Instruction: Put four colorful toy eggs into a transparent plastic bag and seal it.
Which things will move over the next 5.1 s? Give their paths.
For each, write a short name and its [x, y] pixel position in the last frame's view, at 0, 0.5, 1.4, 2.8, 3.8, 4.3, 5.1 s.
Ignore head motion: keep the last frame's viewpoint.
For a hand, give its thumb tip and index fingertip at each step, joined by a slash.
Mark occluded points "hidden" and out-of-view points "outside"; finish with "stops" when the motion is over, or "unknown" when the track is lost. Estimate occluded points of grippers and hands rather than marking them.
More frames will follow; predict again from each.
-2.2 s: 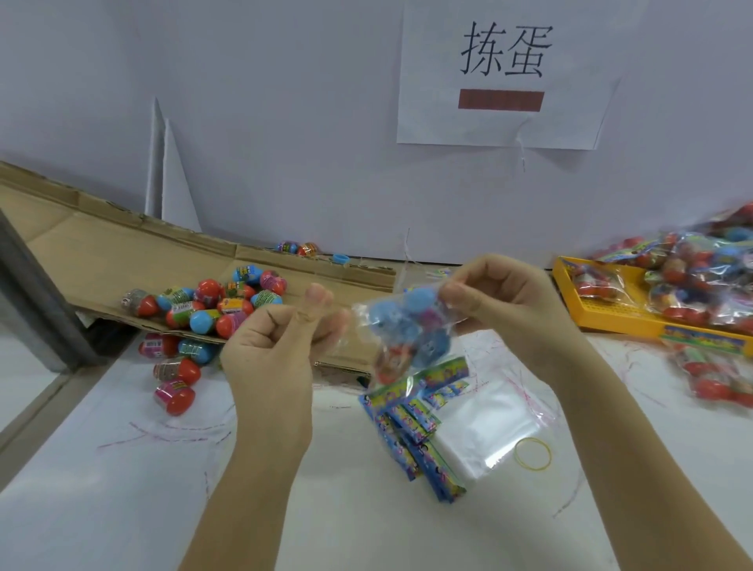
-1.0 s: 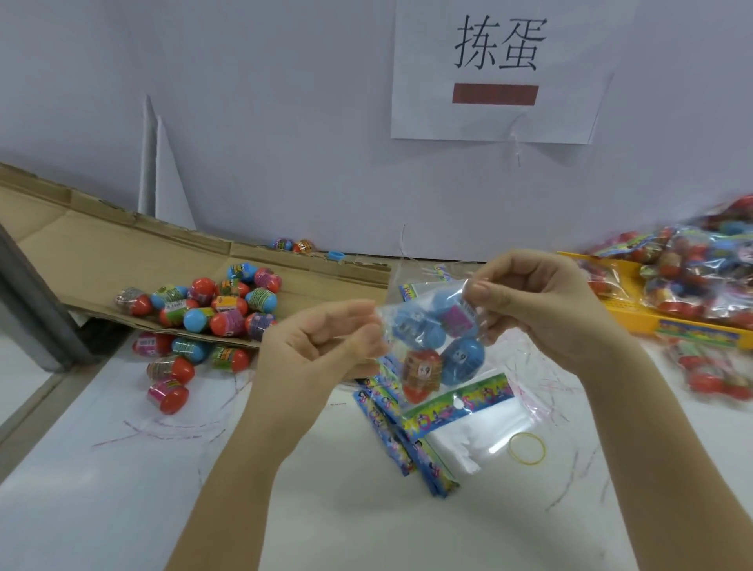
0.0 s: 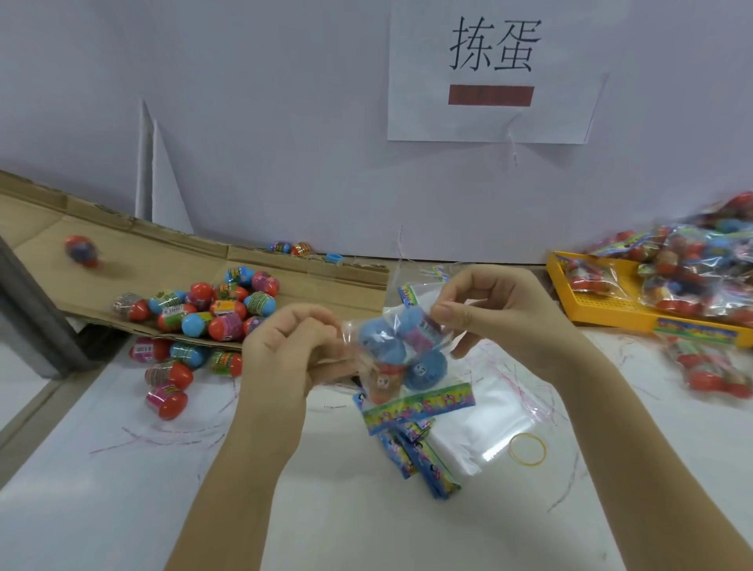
clear bag of blue and red toy eggs: [404, 363] [412, 363] [429, 355] outside outside hidden hidden
clear plastic bag with colorful header: hidden hidden hidden hidden [451, 396] [415, 358] [398, 341]
left hand: [331, 324]/[346, 328] [357, 325]/[364, 343] [370, 307]/[379, 303] [354, 337]/[357, 350] [375, 341]/[391, 361] [341, 313]/[409, 346] [358, 302]/[325, 283]
right hand: [436, 312]/[436, 313] [428, 318]/[427, 316] [460, 299]/[455, 298] [559, 343]/[561, 321] [485, 355]/[476, 361] [439, 353]/[419, 351] [387, 315]/[395, 324]

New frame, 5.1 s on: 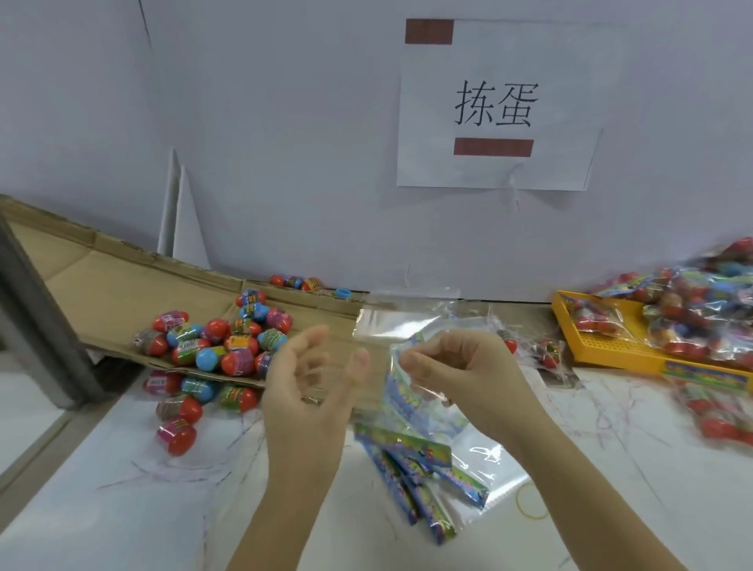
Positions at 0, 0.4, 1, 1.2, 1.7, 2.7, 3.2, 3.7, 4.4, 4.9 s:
clear plastic bag with colorful header: [406, 383] [298, 368] [287, 364] [302, 373] [355, 372] [354, 387] [357, 350] [357, 344] [357, 335] [377, 342]
red toy egg with purple wrapper: [266, 365] [288, 354] [321, 337] [401, 297] [383, 315] [345, 400] [334, 363] [334, 365] [333, 367] [346, 371]
blue toy egg with green wrapper: [272, 340] [272, 340] [272, 340] [272, 340] [272, 340] [272, 340] [272, 340] [322, 306] [431, 232] [366, 341]
left hand: [369, 345]/[337, 324] [279, 338]/[290, 320] [269, 334]/[288, 328] [298, 341]/[309, 334] [363, 359]/[355, 340] [351, 352]/[354, 327] [355, 358]/[363, 348] unknown
right hand: [395, 357]/[403, 367] [361, 318]/[346, 303] [312, 342]/[319, 333] [402, 307]/[401, 292] [377, 327]/[395, 297] [365, 329]/[374, 267] [357, 352]/[351, 344] unknown

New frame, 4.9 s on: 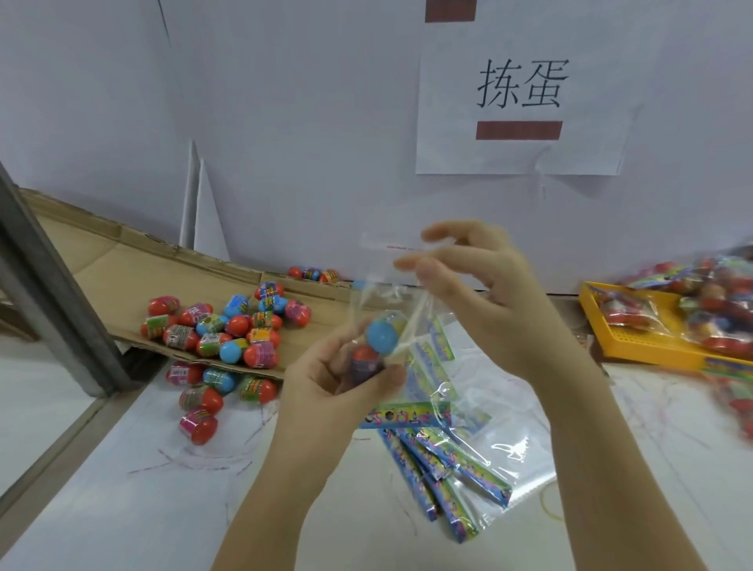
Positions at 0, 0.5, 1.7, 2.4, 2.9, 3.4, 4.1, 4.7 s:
clear plastic bag with colorful header: [397, 336] [386, 339] [375, 345] [369, 334] [313, 323] [341, 325] [384, 360] [379, 367]
red toy egg with purple wrapper: [365, 365] [358, 359] [335, 355] [337, 358] [287, 350] [313, 354] hidden hidden
blue toy egg with green wrapper: [385, 333] [378, 328] [386, 343] [374, 355] [338, 343] [353, 353] [395, 388] [393, 393]
red toy egg with pink wrapper: [260, 354] [260, 354] [260, 354] [260, 354] [334, 316] [400, 282] [386, 302] [370, 344]
left hand: [409, 381]/[390, 319] [397, 375]/[366, 304] [368, 340]/[358, 305] [392, 373]/[381, 327] [332, 338]/[321, 292] [362, 350]/[329, 284] [399, 347]/[402, 323] [394, 355]/[398, 335]
right hand: [412, 264]/[391, 253] [360, 332]/[375, 263] [367, 332]/[376, 323] [377, 334]/[381, 325] unknown

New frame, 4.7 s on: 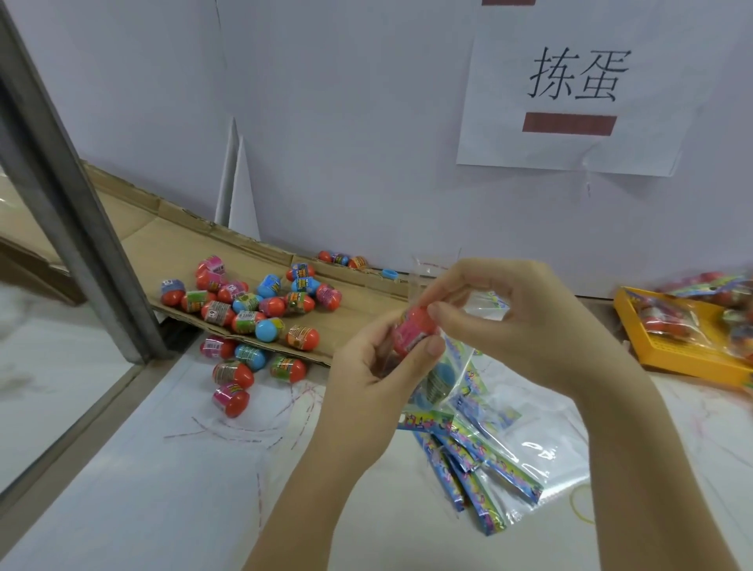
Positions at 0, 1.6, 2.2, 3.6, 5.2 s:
clear plastic bag with colorful header: [426, 353] [380, 336] [424, 357] [427, 349] [445, 366]
red toy egg with purple wrapper: hidden [373, 370] hidden [410, 382] [417, 400]
blue toy egg with green wrapper: [439, 380] [404, 349] [436, 376] [445, 368] [459, 405]
red toy egg with pink wrapper: [413, 331] [354, 317] [404, 341] [410, 330] [434, 340]
red toy egg with orange wrapper: [302, 338] [418, 269] [471, 258] [454, 323] [482, 374]
left hand: [444, 342]/[446, 323] [407, 338]/[386, 303] [443, 352]/[433, 316] [424, 334]/[427, 302] [458, 373]/[448, 328]
right hand: [429, 309]/[417, 311] [404, 277]/[415, 256] [451, 280]/[450, 239] [431, 296]/[429, 258] [458, 293]/[421, 259]

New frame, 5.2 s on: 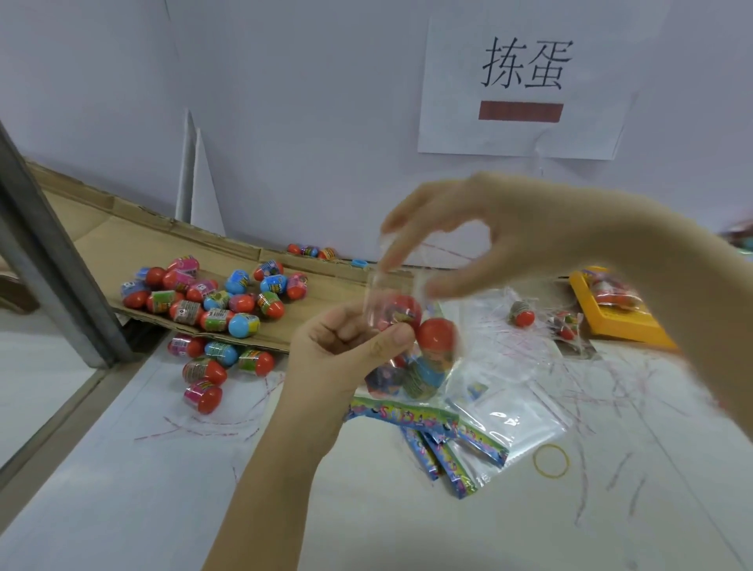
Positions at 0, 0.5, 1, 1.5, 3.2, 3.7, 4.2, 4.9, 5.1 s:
clear plastic bag with colorful header: [409, 341] [407, 328] [411, 345] [424, 366] [421, 399] [400, 381] [383, 365] [415, 347] [413, 344]
red toy egg with purple wrapper: [385, 376] [389, 360] [391, 374] [406, 395] [403, 423] [381, 406] [361, 391] [393, 370] [389, 367]
blue toy egg with green wrapper: [424, 377] [425, 347] [427, 368] [443, 386] [434, 423] [415, 402] [398, 383] [429, 366] [425, 364]
red toy egg with pink wrapper: [395, 316] [387, 304] [390, 320] [393, 346] [420, 374] [392, 356] [367, 341] [400, 323] [402, 323]
red toy egg with orange wrapper: [438, 340] [426, 298] [427, 316] [434, 334] [450, 377] [424, 356] [402, 338] [440, 316] [439, 321]
left hand: [421, 346]/[411, 306] [409, 314]/[397, 289] [379, 302]/[390, 285] [356, 289]/[378, 293] [410, 330]/[415, 293] unknown
right hand: [417, 271]/[381, 241] [427, 323]/[420, 281] [422, 283]/[419, 281] [446, 291]/[436, 296] [436, 288]/[432, 301] unknown

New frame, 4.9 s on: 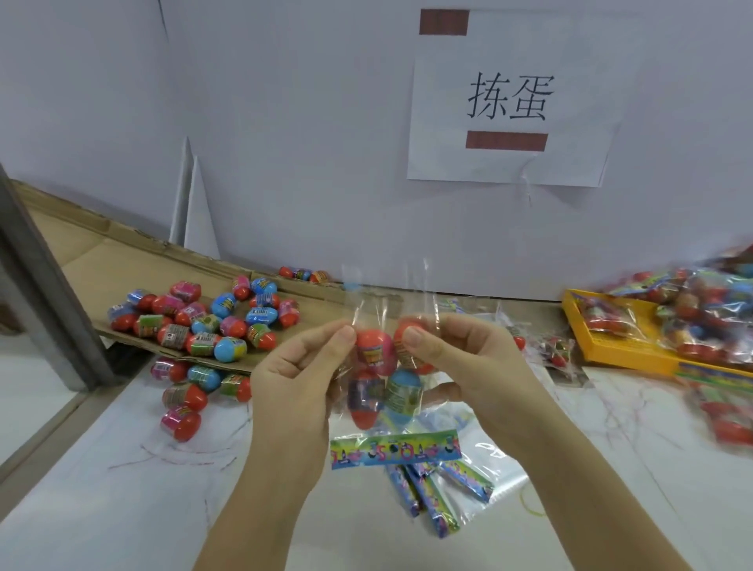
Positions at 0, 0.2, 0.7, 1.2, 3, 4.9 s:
clear plastic bag with colorful header: [388, 377] [387, 373] [392, 387] [408, 396] [421, 404] [416, 378]
red toy egg with purple wrapper: [365, 400] [362, 397] [365, 409] [382, 420] [393, 421] [390, 396]
blue toy egg with green wrapper: [402, 397] [399, 394] [402, 406] [420, 414] [431, 413] [429, 391]
red toy egg with pink wrapper: [374, 351] [376, 351] [370, 361] [385, 366] [396, 377] [388, 349]
red toy egg with orange wrapper: [414, 345] [414, 349] [411, 358] [425, 362] [433, 364] [434, 344]
left hand: [351, 336]/[355, 319] [341, 334]/[346, 318] [346, 337]/[358, 320] [368, 340]/[385, 325] [390, 365]/[367, 393] [396, 355]/[371, 328]
right hand: [409, 340]/[392, 328] [420, 329]/[409, 320] [425, 336]/[419, 343] [448, 352]/[444, 335] [479, 360]/[480, 363] [461, 375]/[471, 363]

